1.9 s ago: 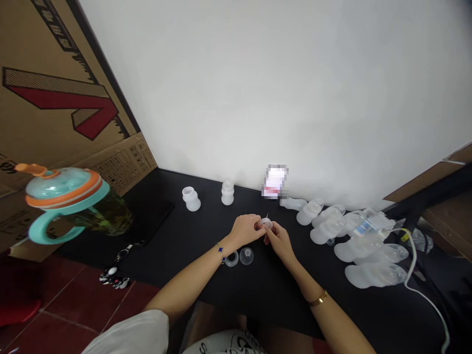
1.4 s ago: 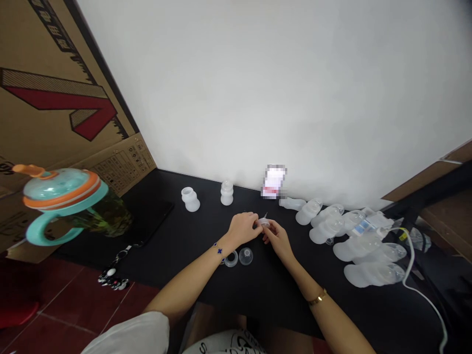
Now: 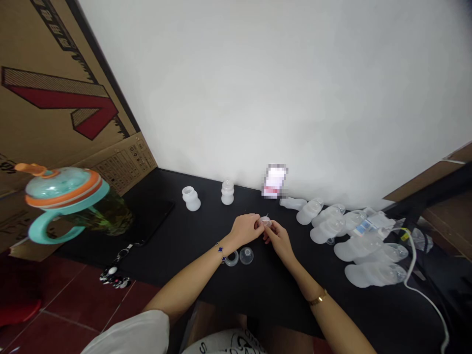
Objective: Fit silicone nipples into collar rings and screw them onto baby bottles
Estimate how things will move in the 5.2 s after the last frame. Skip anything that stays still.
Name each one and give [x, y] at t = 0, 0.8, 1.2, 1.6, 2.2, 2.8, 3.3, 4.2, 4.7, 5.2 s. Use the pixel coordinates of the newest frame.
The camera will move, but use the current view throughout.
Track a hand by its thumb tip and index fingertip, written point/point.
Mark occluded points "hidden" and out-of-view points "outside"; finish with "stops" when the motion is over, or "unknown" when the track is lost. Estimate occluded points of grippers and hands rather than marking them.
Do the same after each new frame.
left hand: [261, 224]/[257, 228] [263, 224]/[258, 228] [260, 224]/[257, 228] [263, 223]/[258, 228] [262, 225]/[258, 229] [264, 222]/[257, 228] [267, 223]/[259, 230] [267, 219]/[269, 218] stops
right hand: [263, 224]/[261, 226] [264, 224]/[262, 226] [263, 224]/[261, 224] [264, 223]/[262, 224] [263, 224]/[262, 225] [265, 222]/[262, 222] [272, 217]/[268, 221] [272, 219]/[269, 220] stops

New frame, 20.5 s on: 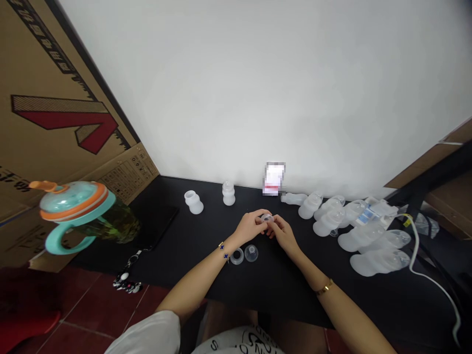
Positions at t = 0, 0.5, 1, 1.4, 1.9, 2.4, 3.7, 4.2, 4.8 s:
left hand: [267, 224]/[272, 217] [268, 219]/[271, 213] [267, 215]/[269, 206] [267, 218]/[270, 206] [269, 220]/[268, 212] [268, 219]/[269, 215] [270, 222]/[271, 220] [268, 221]/[270, 223] [271, 221]/[268, 215]
right hand: [267, 220]/[268, 226] [267, 219]/[265, 216] [273, 215]/[270, 212] [271, 216]/[268, 216] [270, 219]/[269, 216] [270, 220]/[269, 217] [275, 215]/[271, 218] [273, 216]/[270, 219] [275, 215]/[272, 215]

